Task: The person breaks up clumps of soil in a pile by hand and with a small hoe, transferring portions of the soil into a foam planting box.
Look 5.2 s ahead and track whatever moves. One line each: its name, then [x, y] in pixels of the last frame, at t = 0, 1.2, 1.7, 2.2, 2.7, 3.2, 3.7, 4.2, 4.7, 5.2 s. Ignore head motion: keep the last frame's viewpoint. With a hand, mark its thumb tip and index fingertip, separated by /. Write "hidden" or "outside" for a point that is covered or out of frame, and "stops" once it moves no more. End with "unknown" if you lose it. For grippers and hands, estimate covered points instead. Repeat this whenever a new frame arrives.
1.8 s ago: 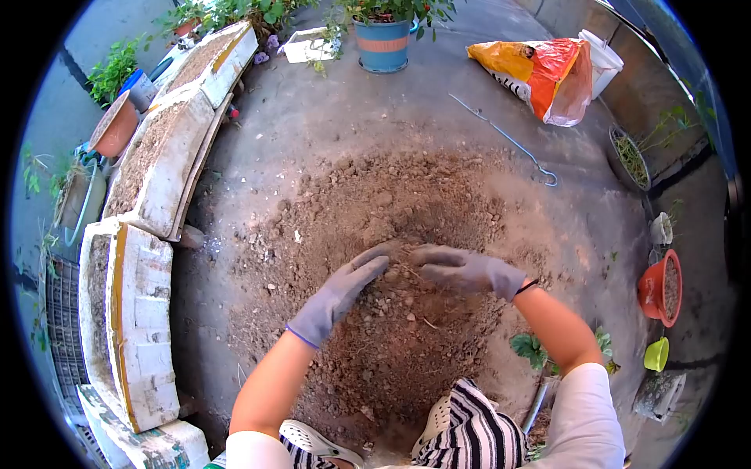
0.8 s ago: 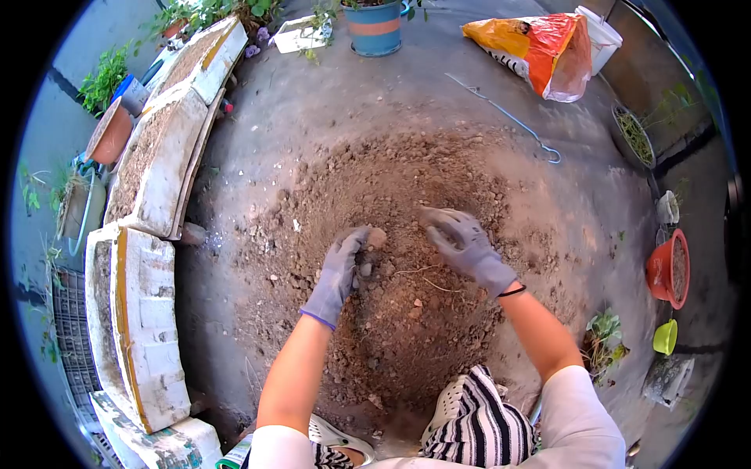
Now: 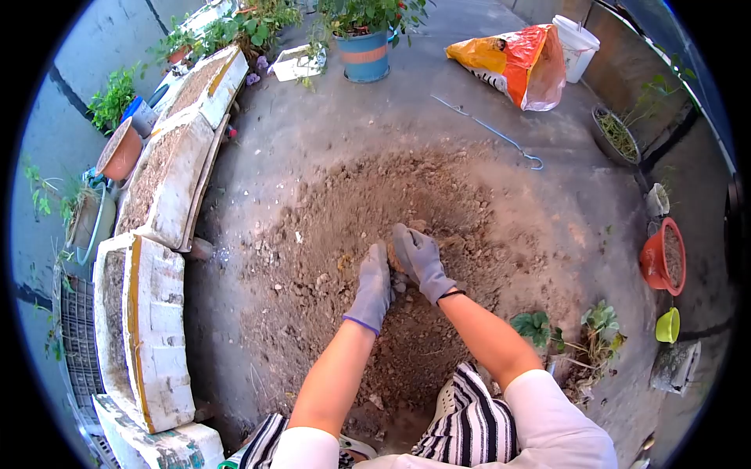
large brown soil clod: hidden [342, 255] [87, 313] [109, 296] [129, 284] hidden hidden hidden hidden hidden
left hand: [377, 240]/[394, 256] [338, 279]/[322, 234] [87, 317]/[88, 306] [107, 308]/[111, 300] [111, 273]/[113, 265] [143, 281]/[144, 265] [126, 286]/[121, 268] [88, 263]/[82, 255] [265, 281]/[256, 258] [406, 262]/[394, 234]
right hand: [400, 234]/[398, 233] [378, 258]/[375, 229] [379, 250]/[375, 242] [397, 223]/[398, 225] [382, 247]/[386, 249] [482, 270]/[481, 270] [495, 273]/[497, 272] [466, 273]/[469, 276] [498, 270]/[495, 265] [408, 258]/[399, 246]

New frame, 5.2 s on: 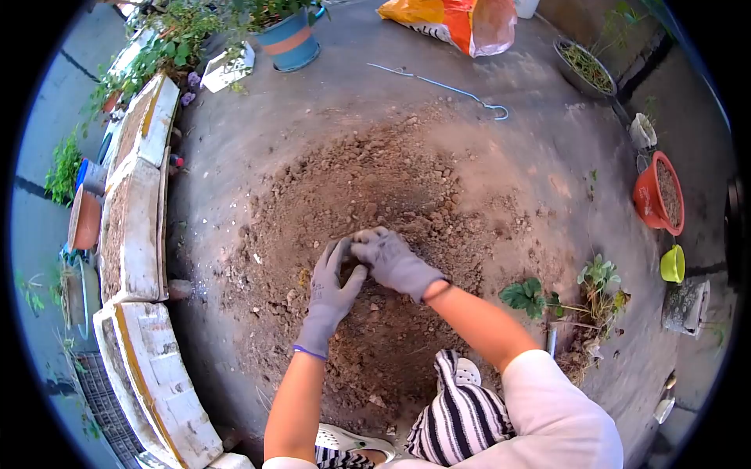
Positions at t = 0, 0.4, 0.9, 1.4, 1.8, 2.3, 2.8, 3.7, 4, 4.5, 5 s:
small round soil clod: [380, 235] [389, 246] [316, 261] [358, 286] hidden hidden hidden hidden hidden hidden hidden
handful of soil clumps: hidden hidden hidden hidden hidden hidden hidden [400, 228] [397, 221] [388, 214] [251, 325]
left hand: [361, 270]/[343, 241] [393, 262]/[385, 224] [315, 266]/[319, 250] [336, 251]/[361, 250] [352, 249]/[366, 255] [293, 273]/[282, 260] [330, 250]/[312, 237] [370, 219]/[360, 197] [399, 212]/[385, 206] [383, 212]/[378, 213] [259, 233]/[267, 218]
right hand: [366, 260]/[354, 250] [407, 235]/[395, 224] [368, 283]/[371, 259] [413, 220]/[385, 210] [364, 258]/[365, 248] [494, 208]/[503, 201] [368, 259]/[370, 239] [422, 185]/[422, 173] [399, 215]/[410, 202] [385, 209]/[393, 195] [257, 238]/[257, 231]

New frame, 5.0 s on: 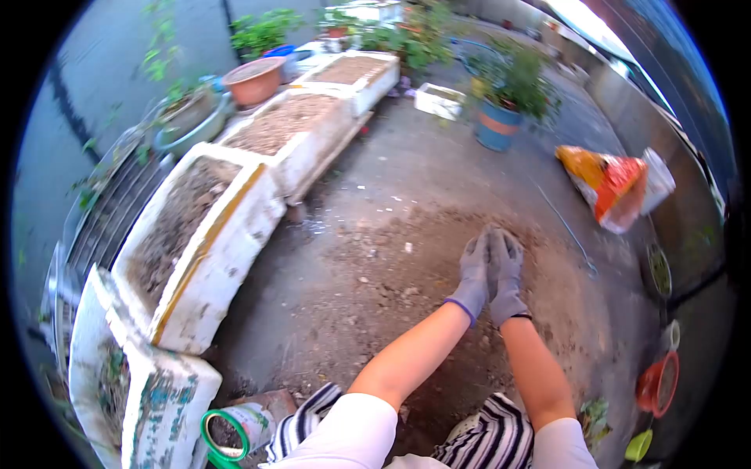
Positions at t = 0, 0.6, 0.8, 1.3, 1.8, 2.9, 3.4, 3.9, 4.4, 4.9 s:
handful of soil clumps: [406, 283] [201, 259] [150, 249] hidden hidden hidden hidden hidden hidden hidden
left hand: [481, 233]/[487, 229] [151, 151]/[167, 150] [145, 197]/[158, 208] [150, 232]/[153, 230] [340, 230]/[337, 227] [461, 282]/[430, 248] [461, 283]/[429, 248] [455, 285]/[427, 249] [454, 286]/[427, 251] [444, 286]/[425, 250]
right hand: [495, 234]/[491, 231] [154, 153]/[157, 158] [135, 223]/[138, 220] [139, 228]/[146, 226] [552, 305]/[547, 302] [531, 238]/[526, 246] [507, 254]/[500, 258] [546, 260]/[542, 260] [509, 220]/[515, 224] [483, 247]/[482, 252]

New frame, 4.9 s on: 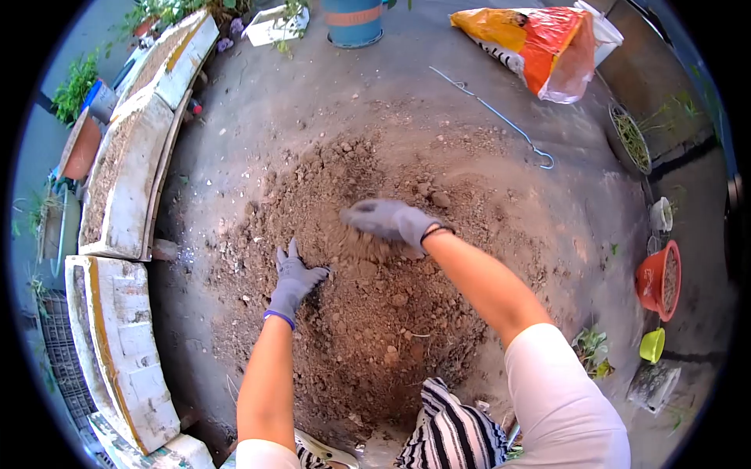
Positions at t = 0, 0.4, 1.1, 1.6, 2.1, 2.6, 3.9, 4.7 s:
left hand: [327, 273]/[288, 236] [328, 316]/[304, 282] [335, 312]/[301, 278] [333, 318]/[322, 319] [334, 324]/[312, 295] [328, 316]/[314, 287] [347, 321]/[328, 294] [390, 308]/[361, 270]
right hand: [342, 219]/[357, 210] [359, 270]/[356, 249] [344, 184]/[360, 184] [335, 279]/[345, 259] [307, 149]/[318, 139] [291, 201]/[294, 193] [358, 298]/[360, 291] [410, 172]/[410, 150]

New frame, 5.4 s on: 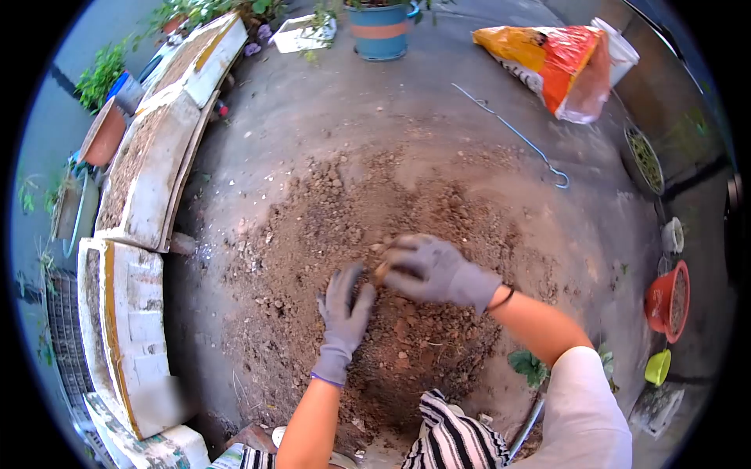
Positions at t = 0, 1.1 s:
left hand: [381, 295]/[366, 268] [387, 281]/[397, 272]
right hand: [395, 285]/[389, 260] [429, 292]/[423, 273]

